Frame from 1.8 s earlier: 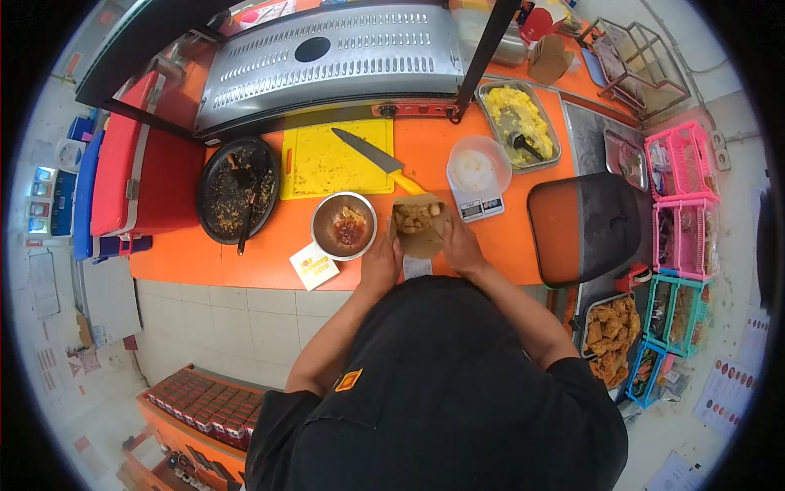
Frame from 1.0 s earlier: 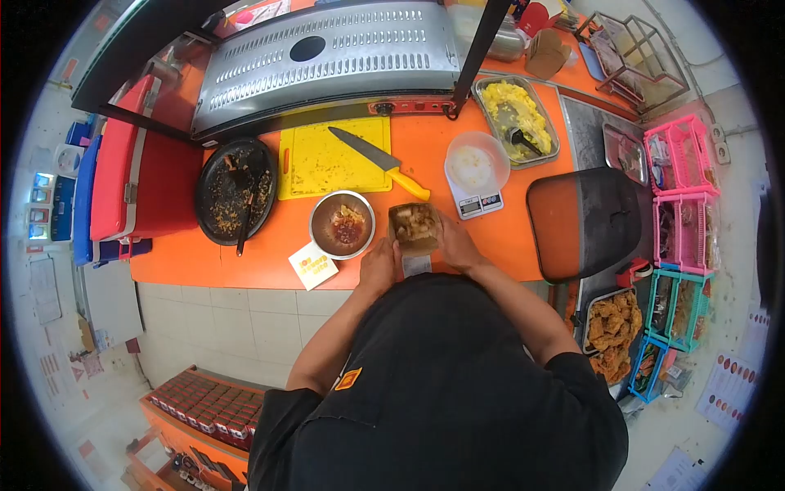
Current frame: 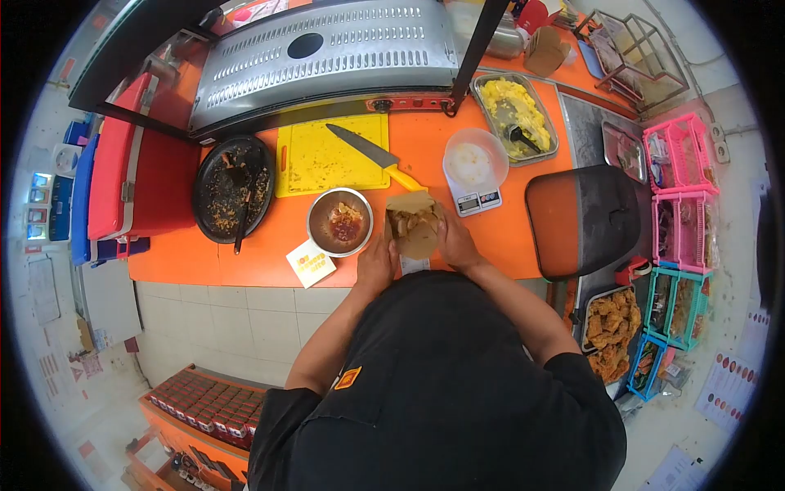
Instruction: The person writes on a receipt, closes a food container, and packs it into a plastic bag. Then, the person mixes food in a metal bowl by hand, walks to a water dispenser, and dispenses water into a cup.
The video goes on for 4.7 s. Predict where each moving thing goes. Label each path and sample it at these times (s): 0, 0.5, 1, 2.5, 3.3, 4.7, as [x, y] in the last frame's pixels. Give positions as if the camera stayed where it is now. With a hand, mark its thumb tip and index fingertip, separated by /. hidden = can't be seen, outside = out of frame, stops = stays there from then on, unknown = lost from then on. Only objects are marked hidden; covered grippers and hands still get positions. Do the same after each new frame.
left hand: [395, 242]/[390, 242] [395, 242]/[388, 243] [394, 244]/[392, 253] [418, 262]/[405, 242] stops
right hand: [440, 222]/[439, 200] [436, 222]/[434, 202] [451, 226]/[451, 213] [432, 249]/[439, 243] [422, 252]/[423, 246] [431, 249]/[432, 242]

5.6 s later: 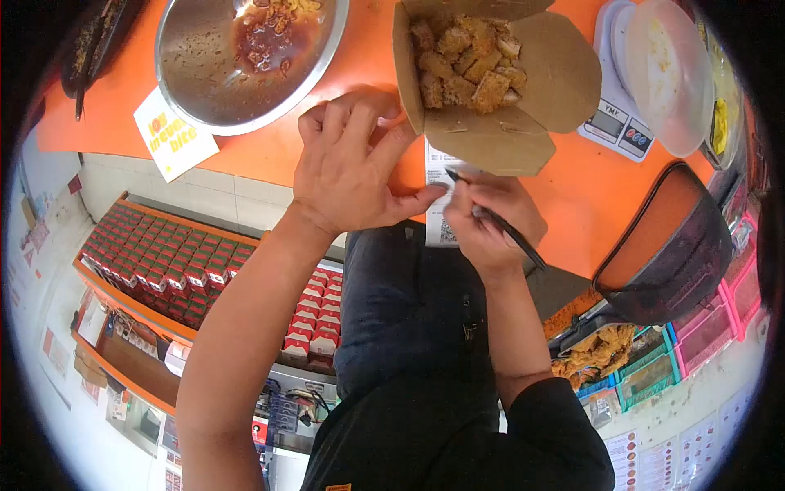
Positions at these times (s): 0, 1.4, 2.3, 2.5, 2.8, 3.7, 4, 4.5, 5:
brown cardboard takeout box: [476, 71] [476, 71] [476, 71] [476, 71] [503, 76] [541, 143] [508, 136] [482, 148] [487, 153]
black pen: [497, 221] [542, 166] [537, 120] stops
left hand: [431, 185]/[421, 118] [437, 193]/[420, 123] [157, 211]/[91, 173] [286, 153]/[286, 107] [459, 69]/[445, 23] [473, 210]/[489, 162] [479, 135]/[454, 132] [470, 123]/[451, 121] [465, 126]/[452, 123]
right hand: [458, 183]/[474, 183] [554, 187]/[561, 188] [550, 198]/[583, 165] [593, 147]/[595, 125] [532, 91]/[551, 72] [560, 143]/[564, 93] [546, 179]/[526, 149] [525, 212]/[500, 179] [518, 224]/[503, 182]

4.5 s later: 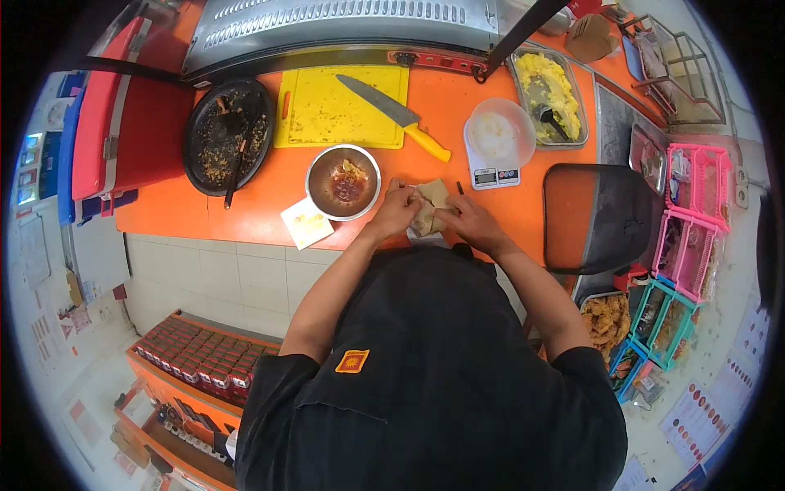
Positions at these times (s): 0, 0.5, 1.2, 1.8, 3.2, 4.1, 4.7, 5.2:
white card with yellow lettering: [307, 223] [307, 223] [307, 223] [307, 223] [440, 202] [428, 201] stops
clear plastic bag: hidden hidden hidden hidden hidden [574, 427] [574, 418] [609, 459]
left hand: [423, 202]/[418, 205] [423, 205]/[419, 206] [423, 209]/[420, 207] [418, 204]/[407, 182] [433, 228]/[458, 200] [515, 320]/[547, 301] [554, 348]/[581, 334] [581, 430]/[618, 418]
right hand: [453, 224]/[437, 215] [452, 229]/[436, 214] [454, 227]/[435, 214] [435, 206]/[447, 187] [484, 298]/[496, 291] [535, 423]/[524, 418] [553, 412]/[553, 413] [599, 446]/[592, 449]

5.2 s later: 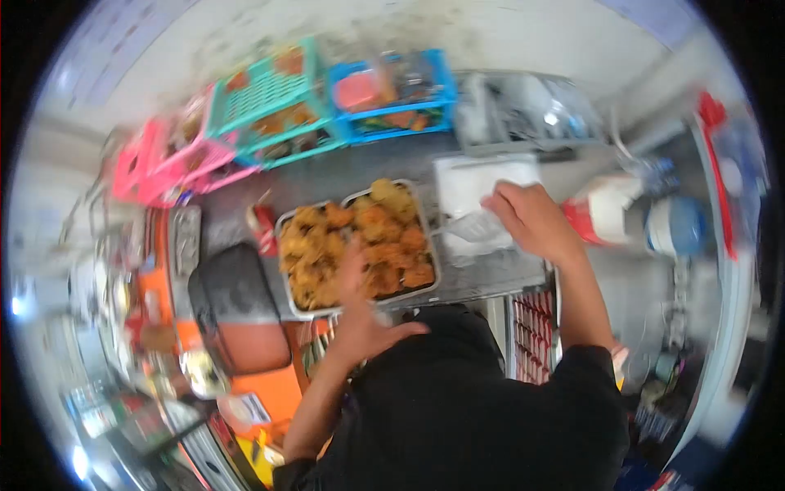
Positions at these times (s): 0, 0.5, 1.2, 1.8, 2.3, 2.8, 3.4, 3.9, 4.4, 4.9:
clear plastic bag: [478, 225] [267, 356] [250, 405] [256, 357] [331, 304] [373, 285] [558, 233] [500, 277] [471, 213] [464, 248]
white wrapped cutlery packet: [472, 110] [472, 110] [472, 110] [472, 110] [472, 110] [472, 110] [472, 110] [472, 110] [472, 110] [474, 91]
left hand: [420, 325]/[366, 252] [279, 338]/[296, 317] [245, 401]/[243, 384] [318, 353]/[306, 345] [319, 337]/[312, 335] [368, 278]/[346, 250] [440, 229]/[469, 193] [469, 272]/[470, 275] [432, 199]/[422, 195] [443, 249]/[429, 227]
right hand: [489, 201]/[507, 209] [369, 320]/[373, 301] [282, 347]/[278, 352] [316, 330]/[316, 317] [416, 241]/[426, 244] [402, 231]/[414, 228] [637, 245]/[644, 234] [556, 262]/[545, 257] [513, 233]/[503, 226] [477, 105]/[484, 107]

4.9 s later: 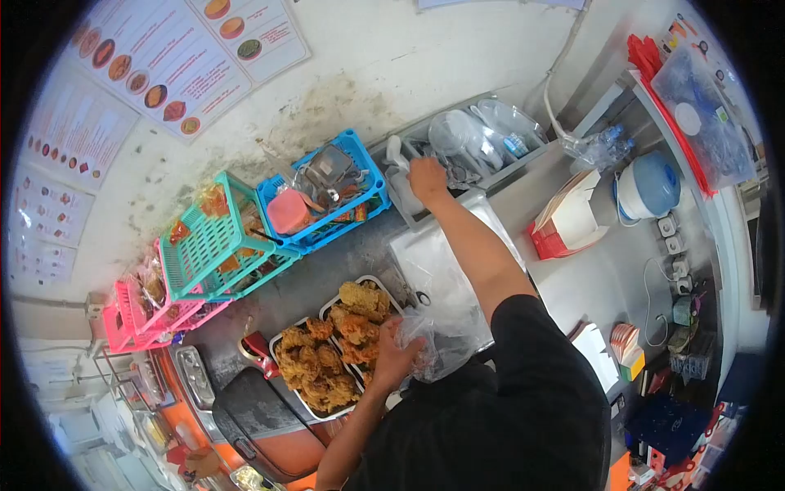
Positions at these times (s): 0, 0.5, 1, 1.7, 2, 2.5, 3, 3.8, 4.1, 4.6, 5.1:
clear plastic bag: [439, 340] [444, 320] [423, 324] [363, 490] outside outside outside outside outside outside outside
white wrapped cutlery packet: [400, 157] [415, 164] [458, 156] hidden hidden hidden hidden hidden hidden hidden hidden
left hand: [422, 340]/[403, 321] [414, 301]/[404, 289] [380, 298]/[374, 300] outside outside outside outside outside outside outside outside
right hand: [408, 172]/[416, 169] [425, 166]/[430, 168] [456, 179]/[459, 172] [377, 468]/[379, 464] outside outside outside outside outside outside outside

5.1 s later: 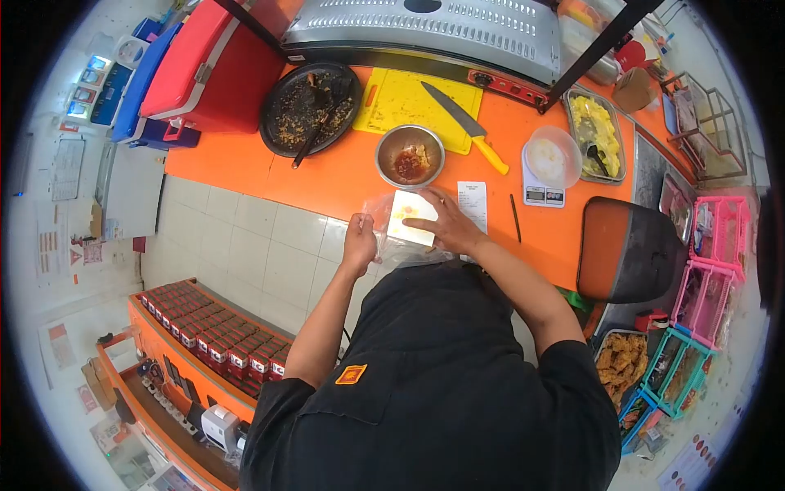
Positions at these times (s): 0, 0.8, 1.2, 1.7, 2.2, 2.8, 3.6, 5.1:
brown cardboard takeout box: [412, 221] [416, 211] [430, 210] [452, 195] [449, 184] [476, 184] [471, 190] [482, 197]
white card with yellow lettering: [412, 217] [415, 209] [430, 208] [451, 192] [446, 184] [471, 179] [465, 183] [483, 188]
clear plastic bag: [392, 233] [422, 215] [440, 212] [461, 192] [463, 166] [477, 172] [477, 175] [486, 190]
left hand: [368, 216]/[373, 223] [420, 230]/[404, 199] [431, 222]/[413, 194] [436, 200]/[420, 176] [435, 138]/[430, 136] [449, 200]/[459, 202] [427, 192]/[446, 191] [433, 179]/[455, 180]
right hand: [431, 237]/[406, 225] [454, 220]/[464, 217] [481, 197]/[476, 204] [510, 170]/[501, 174] [450, 199]/[450, 157] [457, 185]/[454, 160] [457, 186]/[454, 149] [479, 179]/[476, 164]

